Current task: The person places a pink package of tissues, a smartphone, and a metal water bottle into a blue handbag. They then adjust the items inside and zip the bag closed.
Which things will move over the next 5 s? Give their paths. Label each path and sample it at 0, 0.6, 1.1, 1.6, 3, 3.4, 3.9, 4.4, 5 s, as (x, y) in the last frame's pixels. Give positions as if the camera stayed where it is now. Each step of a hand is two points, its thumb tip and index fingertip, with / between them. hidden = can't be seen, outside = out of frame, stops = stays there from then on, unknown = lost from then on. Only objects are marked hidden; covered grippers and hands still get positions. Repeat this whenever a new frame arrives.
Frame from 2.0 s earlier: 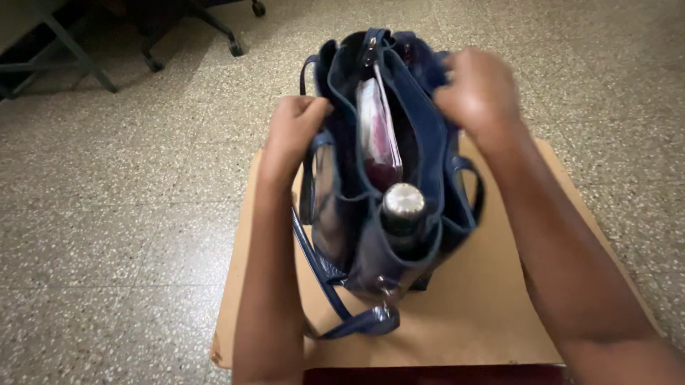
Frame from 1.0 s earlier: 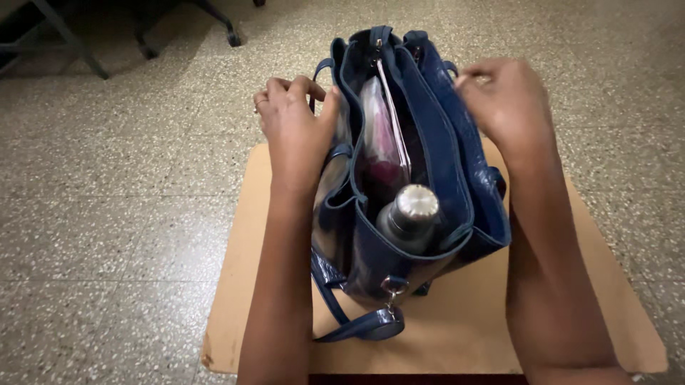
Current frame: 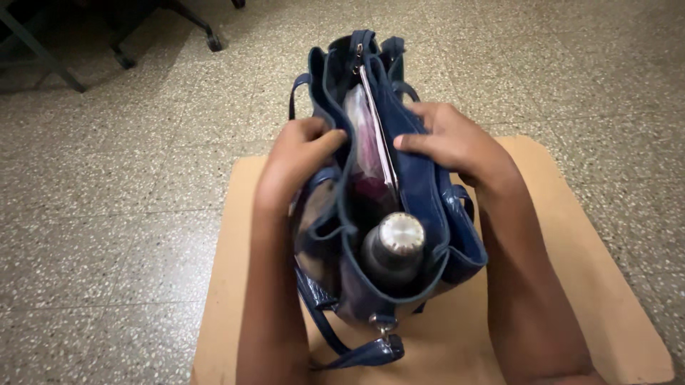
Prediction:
blue handbag: (383, 187) (380, 188) (385, 188) (383, 186) (389, 185) (381, 187) (388, 196) (399, 197) (398, 198)
blue and white booklet: (380, 130) (380, 130) (380, 130) (380, 130) (380, 130) (380, 130) (380, 130) (419, 146) (415, 153)
left hand: (333, 129)/(323, 143) (297, 126)/(292, 144) (276, 129)/(270, 149) (246, 164)/(230, 179) (262, 159)/(260, 139) (283, 130)/(279, 107) (333, 164)/(365, 154) (284, 161)/(298, 168) (313, 147)/(346, 144)
right hand: (398, 141)/(395, 119) (408, 126)/(404, 104) (374, 160)/(318, 157) (430, 224)/(387, 217) (423, 212)/(403, 207) (419, 185)/(389, 164) (422, 174)/(391, 162) (457, 179)/(442, 179) (446, 164)/(426, 142)

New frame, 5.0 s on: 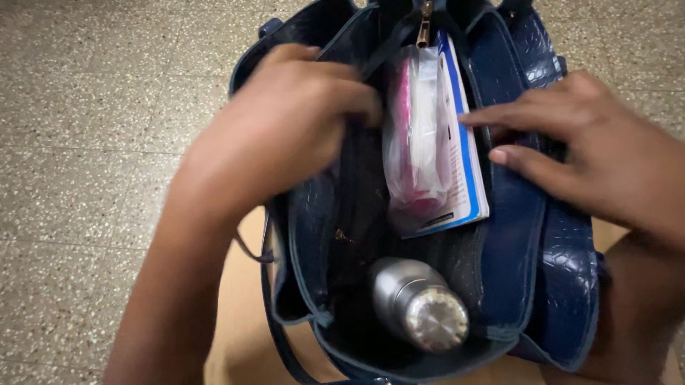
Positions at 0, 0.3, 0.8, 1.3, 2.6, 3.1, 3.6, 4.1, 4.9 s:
blue handbag: (423, 198) (427, 196) (425, 202) (428, 189) (425, 196) (424, 188) (408, 181) (417, 166) (422, 158)
pink tissue package: (417, 137) (390, 154) (396, 176) (349, 194) hidden hidden hidden hidden hidden
blue and white booklet: (462, 144) (462, 144) (440, 149) (388, 168) (380, 69) (381, 82) (417, 132) stops
left hand: (320, 126)/(366, 126) (375, 155)/(385, 155) (389, 137)/(450, 104) (373, 127)/(395, 124) (396, 184)/(403, 182) (405, 217)/(396, 215) (441, 154)/(435, 126) (396, 160)/(419, 60) (418, 159)/(429, 59)
right hand: (496, 165)/(473, 128) (499, 155)/(485, 144) (486, 165)/(457, 132) (525, 143)/(501, 118) (580, 148)/(610, 75) (596, 213)/(620, 130) (616, 190)/(610, 98) (599, 173)/(593, 89) (592, 183)/(593, 93)

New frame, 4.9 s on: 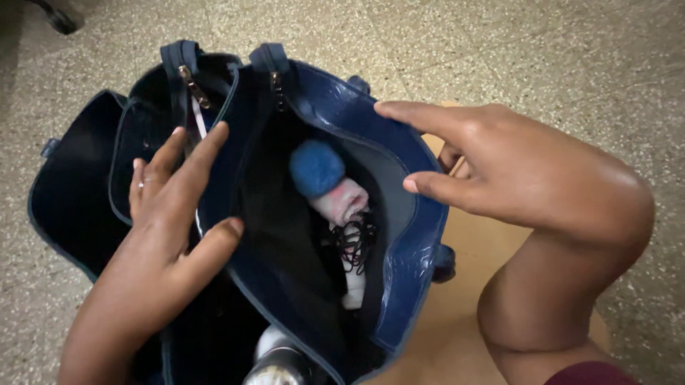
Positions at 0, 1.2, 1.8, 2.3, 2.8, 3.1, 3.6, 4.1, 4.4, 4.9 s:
blue handbag: (246, 225) (264, 248) (250, 235) (272, 240) (282, 238) (278, 238) (279, 231) (311, 203) (311, 208) (306, 205)
left hand: (240, 228)/(220, 132) (293, 215)/(307, 171) (78, 220)/(52, 220) (160, 192)/(162, 224) (158, 184)/(141, 153) (139, 187)/(131, 152) (113, 150)/(87, 119) (245, 41)/(229, 39) (249, 30)/(231, 33) (236, 17)/(234, 27)
right hand: (406, 191)/(386, 108) (315, 141)/(320, 148) (322, 148)/(312, 108) (293, 144)/(293, 114) (217, 146)/(182, 152) (275, 240)/(250, 249) (253, 102)/(223, 100) (250, 86)/(255, 56) (250, 77)/(249, 49) (238, 56)/(231, 30)

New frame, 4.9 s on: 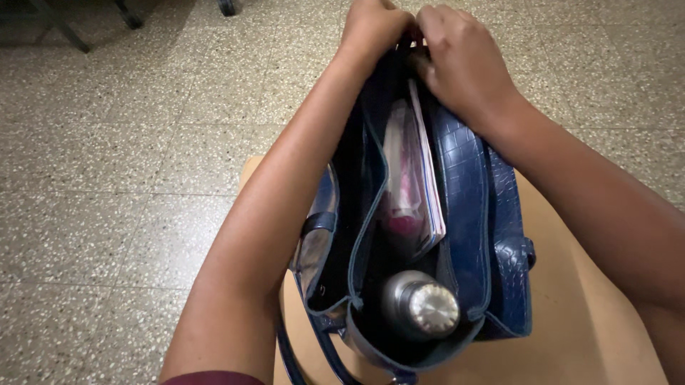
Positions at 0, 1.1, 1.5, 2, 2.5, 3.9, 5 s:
blue handbag: (415, 203) (419, 208) (412, 213) (415, 215) (412, 211) (415, 210) (406, 216)
left hand: (410, 23)/(403, 31) (398, 23)/(385, 24) (391, 23)/(376, 22) (395, 122)/(379, 82) (382, 138)/(389, 119) (375, 139)/(383, 114) (372, 141)/(376, 95)
right hand: (419, 56)/(429, 33) (413, 92)/(415, 81) (411, 148)/(416, 137) (426, 151)/(426, 138) (419, 151)/(428, 140) (422, 164)/(425, 150) (445, 279)/(432, 270)

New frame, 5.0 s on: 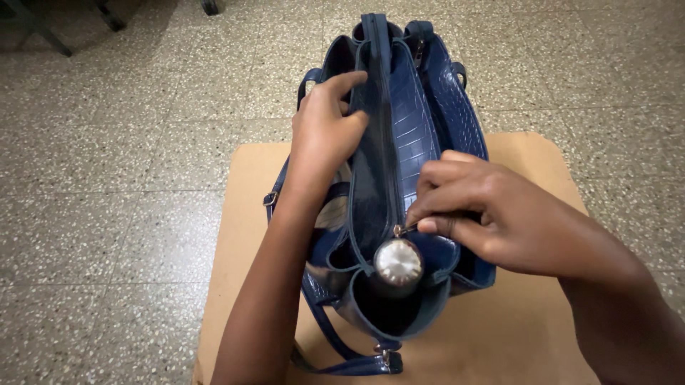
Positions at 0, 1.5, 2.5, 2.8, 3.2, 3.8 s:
left hand: (357, 119)/(358, 75) (414, 107)/(393, 114) (422, 35)/(401, 25) (421, 28)/(412, 32) (419, 22)/(407, 24) (425, 22)/(406, 28)
right hand: (427, 234)/(415, 228) (468, 113)/(465, 68) (432, 69)/(432, 33) (430, 70)/(430, 29) (421, 75)/(429, 25) (436, 48)/(440, 37)

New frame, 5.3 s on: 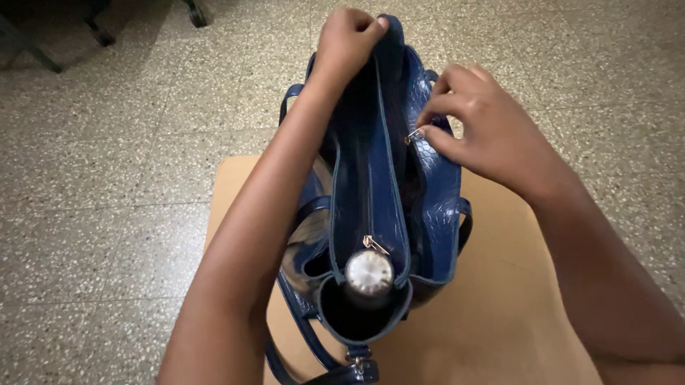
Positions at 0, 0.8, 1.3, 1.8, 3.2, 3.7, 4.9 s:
blue handbag: (380, 192) (377, 195) (373, 198) (378, 199) (378, 200) (376, 201) (373, 205)
left hand: (386, 24)/(374, 30) (380, 114)/(383, 86) (393, 147)/(403, 117) (435, 191)/(431, 140) (375, 145)/(399, 140) (397, 133)/(415, 119) (392, 110)/(400, 105)
right hand: (421, 134)/(423, 125) (419, 139)/(425, 123) (424, 123)/(426, 111) (432, 118)/(433, 109) (427, 118)/(433, 108) (428, 128)/(429, 116) (439, 269)/(433, 261)

